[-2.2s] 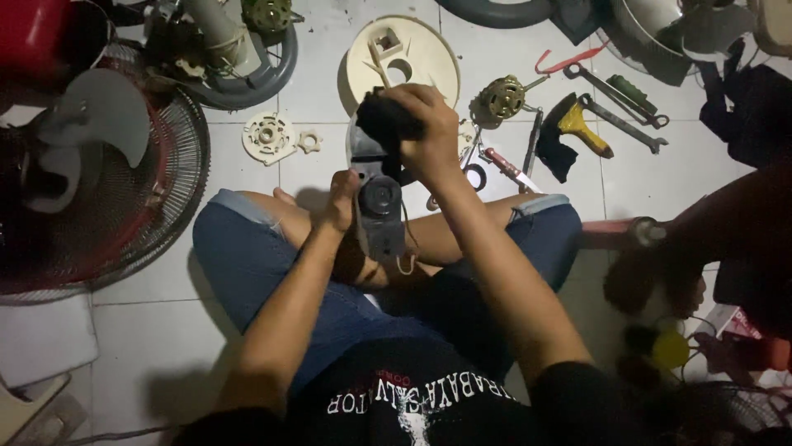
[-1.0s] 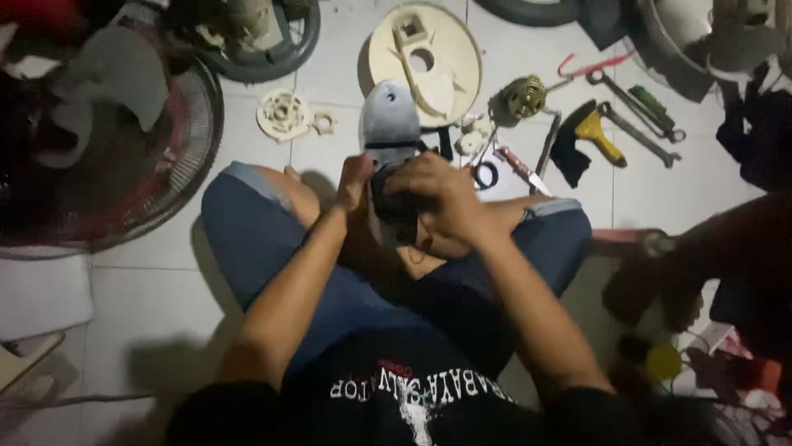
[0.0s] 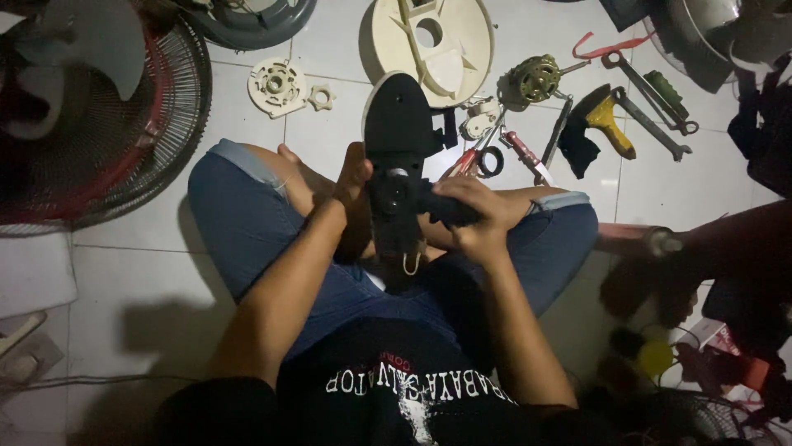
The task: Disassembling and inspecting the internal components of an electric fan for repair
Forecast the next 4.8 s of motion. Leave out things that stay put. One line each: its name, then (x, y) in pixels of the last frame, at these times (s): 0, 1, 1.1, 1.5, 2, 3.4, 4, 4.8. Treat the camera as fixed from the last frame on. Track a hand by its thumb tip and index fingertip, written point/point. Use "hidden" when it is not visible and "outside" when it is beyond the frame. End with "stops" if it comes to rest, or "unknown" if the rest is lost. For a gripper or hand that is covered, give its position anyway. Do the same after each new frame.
black oval plastic fan panel: (400, 165) (396, 165) (397, 160) (384, 138) (386, 134) (373, 139) (349, 125) (361, 146)
black cloth: (445, 204) (459, 182) (427, 171) (382, 181) (403, 223) (443, 139) (422, 170) (434, 181)
left hand: (355, 151)/(370, 158) (362, 184)/(379, 168) (366, 168)/(373, 178) (363, 134)/(361, 169) (355, 124)/(368, 157) (338, 131)/(382, 132) (306, 125)/(378, 122) (329, 150)/(346, 129)
right hand: (440, 214)/(440, 191) (448, 197)/(450, 168) (439, 187)/(431, 159) (397, 184)/(378, 162) (408, 229)/(402, 233) (463, 151)/(450, 122) (420, 183)/(422, 156) (486, 163)/(495, 163)

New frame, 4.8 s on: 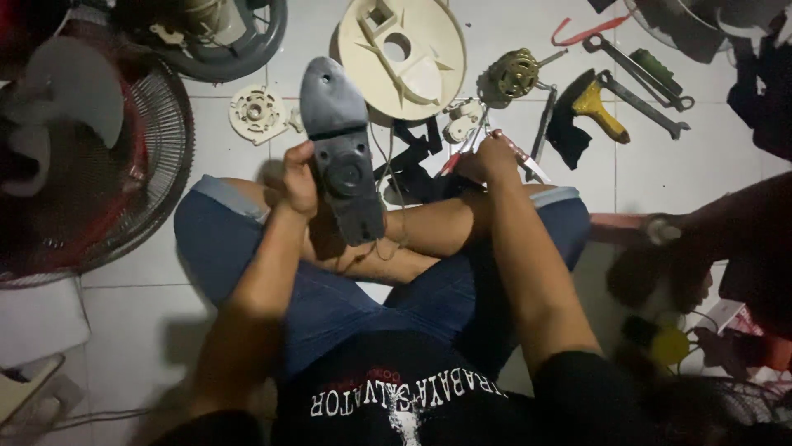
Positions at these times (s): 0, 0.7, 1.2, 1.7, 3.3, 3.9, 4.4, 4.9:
black oval plastic fan panel: (340, 151) (343, 165) (351, 161) (352, 166) (357, 163) (352, 159) (349, 159) (340, 154)
slim orange-handled screwdriver: (473, 139) (473, 139) (485, 129) (499, 110) (483, 142) stops
red-handled screwdriver: (452, 160) (452, 160) hidden hidden hidden hidden (475, 146) (483, 95)
left hand: (309, 158)/(324, 137) (317, 173)/(324, 147) (311, 173)/(297, 160) (329, 175)/(334, 161) (321, 165)/(332, 148) (318, 160)/(325, 156) (317, 162)/(326, 150) (309, 157)/(314, 152)
right hand: (471, 157)/(480, 156) (452, 158)/(471, 161) (475, 140)/(474, 152) (498, 126)/(492, 111) (463, 144)/(463, 146) (453, 175)/(464, 179) (466, 153)/(477, 166) (484, 114)/(479, 112)

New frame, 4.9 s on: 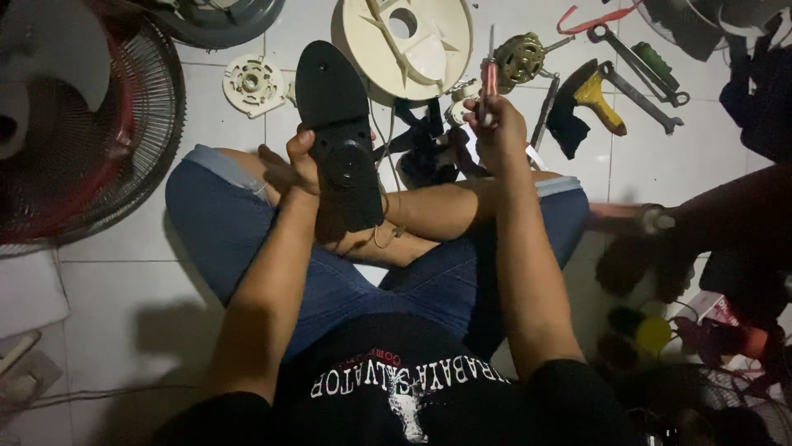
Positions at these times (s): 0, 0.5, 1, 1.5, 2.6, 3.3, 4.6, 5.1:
black oval plastic fan panel: (339, 136) (335, 134) (335, 135) (335, 130) (334, 130) (338, 126) (358, 169) (353, 175)
red-handled screwdriver: (490, 82) (470, 115) (457, 128) (451, 139) (445, 148) (428, 117) (417, 139) (435, 73)
left hand: (305, 138)/(312, 133) (304, 134)/(320, 114) (308, 131)/(333, 103) (307, 130)/(335, 104) (299, 133)/(314, 111) (301, 128)/(313, 113) (329, 154)/(348, 132) (327, 155)/(348, 141)
right hand: (489, 101)/(484, 99) (467, 121)/(472, 97) (472, 144)/(456, 107) (466, 144)/(444, 119) (450, 142)/(447, 150) (419, 132)/(430, 119) (389, 155)/(409, 150) (434, 91)/(414, 68)

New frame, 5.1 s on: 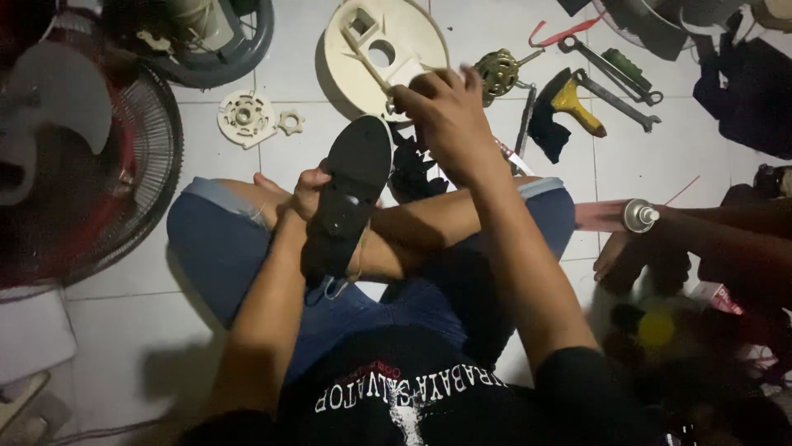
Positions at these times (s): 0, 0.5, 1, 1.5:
red-handled screwdriver: (415, 97) (420, 67) (397, 179) (390, 198)
right hand: (415, 113)/(394, 93) (415, 99)/(389, 100) (404, 196)/(395, 177) (398, 210)/(386, 193)

